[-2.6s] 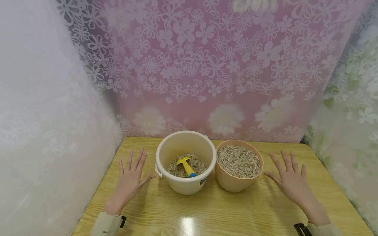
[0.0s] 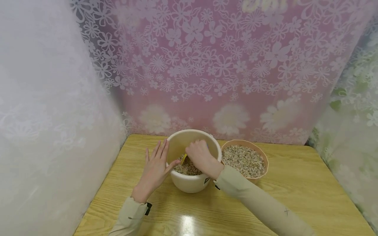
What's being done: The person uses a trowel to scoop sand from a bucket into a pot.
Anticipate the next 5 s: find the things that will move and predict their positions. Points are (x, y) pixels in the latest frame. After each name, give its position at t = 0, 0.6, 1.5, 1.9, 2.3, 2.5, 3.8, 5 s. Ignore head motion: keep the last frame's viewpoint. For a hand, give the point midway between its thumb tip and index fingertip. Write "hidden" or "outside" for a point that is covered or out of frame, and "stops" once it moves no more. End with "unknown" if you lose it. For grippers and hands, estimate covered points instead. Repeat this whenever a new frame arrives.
yellow toy trowel with blue handle tip: (184, 158) (186, 155) (196, 150) (200, 151) (200, 151) (199, 153) (188, 163) (192, 152)
right hand: (198, 153) (195, 146) (207, 145) (209, 141) (210, 141) (207, 144) (198, 155) (203, 150)

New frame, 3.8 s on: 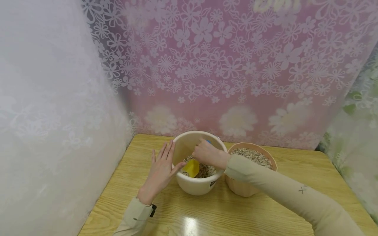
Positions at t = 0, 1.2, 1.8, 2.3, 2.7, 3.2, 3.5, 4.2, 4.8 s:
yellow toy trowel with blue handle tip: (194, 165) (199, 154) (208, 152) (210, 151) (217, 149) (236, 146) (256, 146) (262, 153) (272, 149)
right hand: (204, 157) (210, 153) (218, 151) (224, 151) (229, 148) (251, 148) (268, 148) (275, 155) (288, 144)

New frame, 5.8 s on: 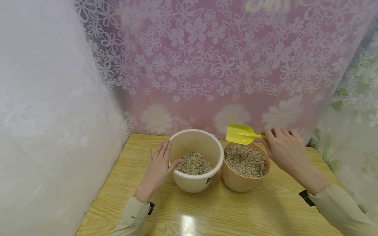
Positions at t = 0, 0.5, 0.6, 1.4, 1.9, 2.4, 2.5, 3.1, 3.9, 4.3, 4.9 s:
yellow toy trowel with blue handle tip: (249, 136) (211, 142) (207, 142) (201, 153) (192, 166) (190, 157) (190, 156) (203, 147) (214, 150) (217, 151) (245, 145)
right hand: (266, 136) (222, 136) (217, 135) (207, 143) (199, 159) (198, 154) (198, 152) (213, 146) (227, 149) (229, 151) (257, 147)

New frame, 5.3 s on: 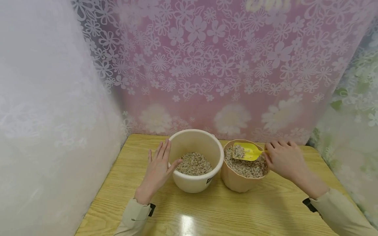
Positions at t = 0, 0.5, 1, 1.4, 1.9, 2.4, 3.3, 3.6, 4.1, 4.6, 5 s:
yellow toy trowel with blue handle tip: (256, 152) (253, 153) (263, 147) (269, 141) (235, 140) (203, 142) (191, 149) (189, 155) (189, 161) (192, 159) (198, 151)
right hand: (269, 152) (264, 149) (278, 141) (283, 137) (248, 136) (213, 134) (196, 137) (192, 145) (193, 152) (200, 153) (208, 148)

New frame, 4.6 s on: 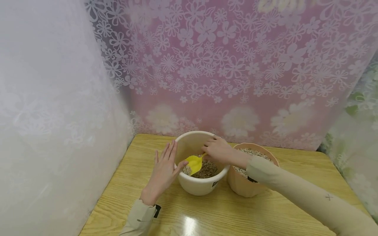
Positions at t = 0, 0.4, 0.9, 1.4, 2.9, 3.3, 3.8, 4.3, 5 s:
yellow toy trowel with blue handle tip: (198, 161) (205, 154) (217, 150) (224, 156) (253, 152) (270, 162) (266, 162) (277, 165) (274, 156)
right hand: (207, 156) (215, 151) (228, 148) (235, 156) (266, 156) (283, 164) (279, 164) (291, 163) (290, 156)

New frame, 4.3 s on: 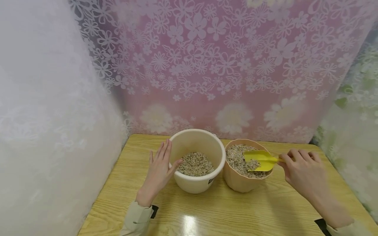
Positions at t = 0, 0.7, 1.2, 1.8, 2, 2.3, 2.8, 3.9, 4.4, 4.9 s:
yellow toy trowel with blue handle tip: (270, 160) (267, 151) (237, 145) (205, 143) (202, 144) (203, 150) (201, 160) (196, 155) (207, 151) (215, 153)
right hand: (284, 158) (283, 151) (252, 144) (213, 134) (208, 134) (206, 135) (203, 141) (205, 152) (218, 149) (226, 153)

